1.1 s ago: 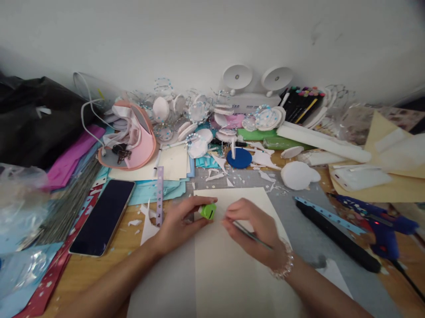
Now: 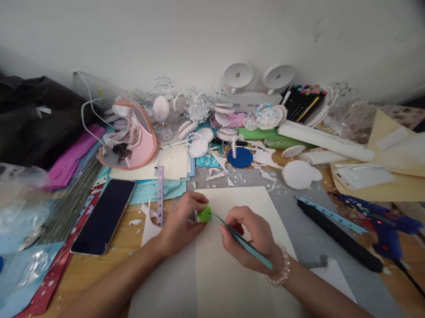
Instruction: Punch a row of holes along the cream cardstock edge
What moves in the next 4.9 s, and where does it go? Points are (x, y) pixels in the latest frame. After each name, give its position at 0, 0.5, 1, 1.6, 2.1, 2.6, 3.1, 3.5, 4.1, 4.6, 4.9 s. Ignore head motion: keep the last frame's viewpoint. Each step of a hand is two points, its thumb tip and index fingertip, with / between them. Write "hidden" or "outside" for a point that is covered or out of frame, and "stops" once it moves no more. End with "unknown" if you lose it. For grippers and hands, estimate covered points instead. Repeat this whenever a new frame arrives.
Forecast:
small green hole punch: (205, 214) (206, 214) (212, 219) (201, 200) (202, 207) (203, 208) (218, 209) (243, 186) (207, 260) (213, 239) (207, 258)
teal tweezers: (244, 243) (244, 241) (240, 239) (252, 235) (246, 236) (253, 221) (246, 220) (289, 220) hidden (288, 315) hidden
left hand: (204, 218)/(206, 211) (204, 217)/(206, 211) (207, 221)/(216, 218) (208, 211)/(204, 192) (195, 202)/(208, 202) (209, 221)/(206, 203) (207, 218)/(215, 213) (184, 185)/(209, 184) (181, 201)/(211, 194) (212, 259)/(203, 211) (205, 272)/(205, 243)
right hand: (226, 228)/(228, 229) (225, 227)/(227, 226) (221, 225)/(220, 224) (230, 219)/(235, 220) (229, 228)/(231, 224) (238, 207)/(234, 201) (223, 213)/(222, 202) (248, 196)/(249, 181) (211, 271)/(207, 258) (216, 230)/(223, 235) (238, 221)/(227, 241)

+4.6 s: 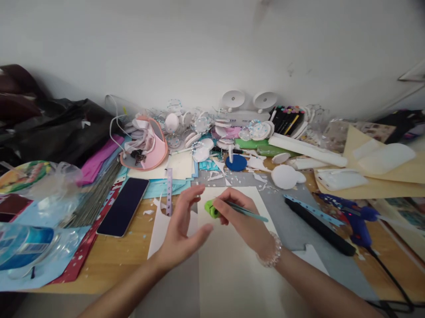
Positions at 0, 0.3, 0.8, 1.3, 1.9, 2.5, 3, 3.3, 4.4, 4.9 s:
small green hole punch: (212, 208) (209, 216) (212, 235) (192, 226) (247, 215) (248, 213) (269, 211) (259, 213) hidden hidden
teal tweezers: (245, 212) (254, 217) (266, 207) (267, 204) (270, 201) stops
cream cardstock sheet with punched holes: (238, 252) (238, 252) (238, 252) (238, 252) (238, 252) (242, 247) (190, 248) (199, 251) (251, 263) (246, 266)
left hand: (212, 221)/(206, 190) (207, 228)/(208, 205) (210, 250)/(210, 221) (193, 225)/(196, 227) (197, 204)/(204, 207) (210, 200)/(206, 206) (194, 184)/(181, 194) (201, 199)/(203, 201) (187, 217)/(183, 224) (186, 234)/(182, 244)
right hand: (215, 200)/(220, 208) (229, 193)/(222, 208) (247, 197)/(246, 189) (277, 196)/(260, 188) (235, 223)/(233, 208) (237, 217)/(238, 202) (254, 218)/(250, 198) (248, 218)/(242, 206) unknown

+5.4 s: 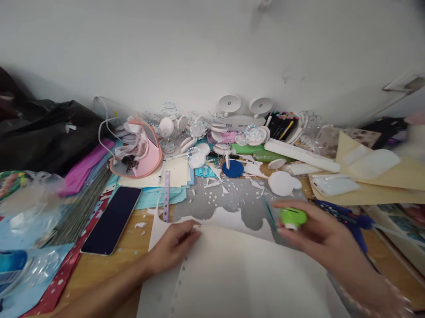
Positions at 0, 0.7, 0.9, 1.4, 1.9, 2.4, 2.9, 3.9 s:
small green hole punch: (293, 217) (225, 194) (221, 193) (216, 206) (213, 206) (209, 207) stops
cream cardstock sheet with punched holes: (246, 287) (234, 266) (237, 262) (229, 251) (228, 254) (225, 253) stops
left hand: (199, 232)/(204, 237) (207, 213)/(205, 225) (206, 216)/(203, 228) (201, 214)/(195, 226) (199, 215)/(196, 228) (198, 214)/(201, 221) (196, 210)/(193, 221) (196, 209)/(194, 221)
right hand: (282, 230)/(279, 209) (218, 202)/(217, 192) (216, 204)/(214, 192) (216, 217)/(209, 204) (213, 218)/(205, 205) (207, 222)/(205, 206) (204, 220)/(200, 201) (204, 221)/(201, 204)

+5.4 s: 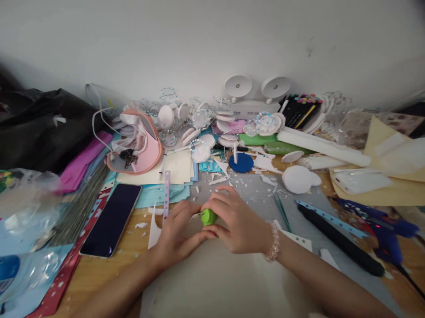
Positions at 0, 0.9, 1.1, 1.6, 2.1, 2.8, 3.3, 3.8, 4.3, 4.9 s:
small green hole punch: (209, 217) (214, 213) (214, 212) (210, 221) (211, 216) (226, 180) (228, 179) (213, 230) (225, 210) (221, 208)
cream cardstock sheet with punched holes: (229, 276) (229, 271) (228, 271) (228, 276) (229, 274) (233, 268) stops
left hand: (212, 235)/(207, 212) (193, 214)/(207, 204) (200, 221)/(208, 203) (212, 240)/(206, 219) (208, 229)/(207, 216) (199, 206)/(201, 215) (199, 206)/(200, 216) (199, 208)/(205, 206) (200, 210)/(205, 205) (201, 212)/(204, 212)
right hand: (208, 225)/(204, 220) (211, 224)/(212, 215) (212, 222)/(214, 215) (210, 229)/(208, 222) (209, 225)/(207, 217) (228, 172)/(221, 185) (229, 172)/(222, 182) (215, 239)/(209, 240) (224, 217)/(222, 215) (220, 222)/(223, 214)

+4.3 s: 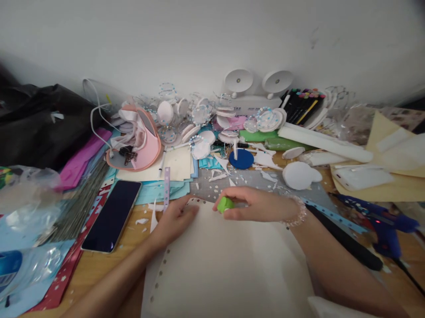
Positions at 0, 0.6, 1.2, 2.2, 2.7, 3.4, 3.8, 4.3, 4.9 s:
small green hole punch: (225, 206) (221, 204) (219, 202) (214, 207) (214, 203) (213, 208) (212, 207) (214, 209) (213, 211)
cream cardstock sheet with punched holes: (232, 261) (231, 262) (231, 261) (229, 261) (227, 254) (235, 266) (234, 260) (236, 264) (230, 265)
left hand: (199, 205)/(204, 201) (201, 208)/(204, 208) (200, 208)/(203, 207) (198, 207)/(201, 206) (194, 207)/(198, 196) (217, 222)/(202, 211) (211, 216)/(202, 209) (211, 231)/(196, 219) (198, 216)/(182, 220)
right hand: (223, 212)/(222, 210) (220, 217)/(223, 210) (219, 217)/(215, 201) (211, 222)/(209, 206) (209, 213)/(212, 204) (213, 216)/(216, 211) (215, 212)/(215, 209) (211, 225)/(216, 213) (209, 225)/(211, 210)

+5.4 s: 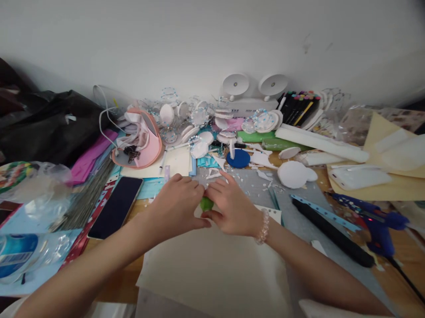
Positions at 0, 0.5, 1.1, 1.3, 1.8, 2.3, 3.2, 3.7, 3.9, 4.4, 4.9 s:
small green hole punch: (207, 204) (206, 202) (210, 203) (215, 193) (220, 177) (218, 198) (199, 207) (204, 228) (205, 232) stops
left hand: (207, 219)/(198, 202) (205, 213)/(199, 205) (200, 215)/(203, 203) (194, 210)/(201, 206) (203, 205)/(202, 213) (203, 205)/(199, 213) (201, 218)/(202, 210) (206, 246)/(209, 223) (208, 249)/(209, 229) stops
right hand: (204, 213)/(207, 205) (207, 208)/(206, 205) (207, 217)/(210, 207) (210, 203)/(214, 198) (220, 168)/(217, 182) (217, 214)/(215, 199) (203, 221)/(198, 206) (213, 217)/(206, 216) (211, 226)/(208, 226) (208, 223)/(210, 228) (215, 204)/(216, 210)

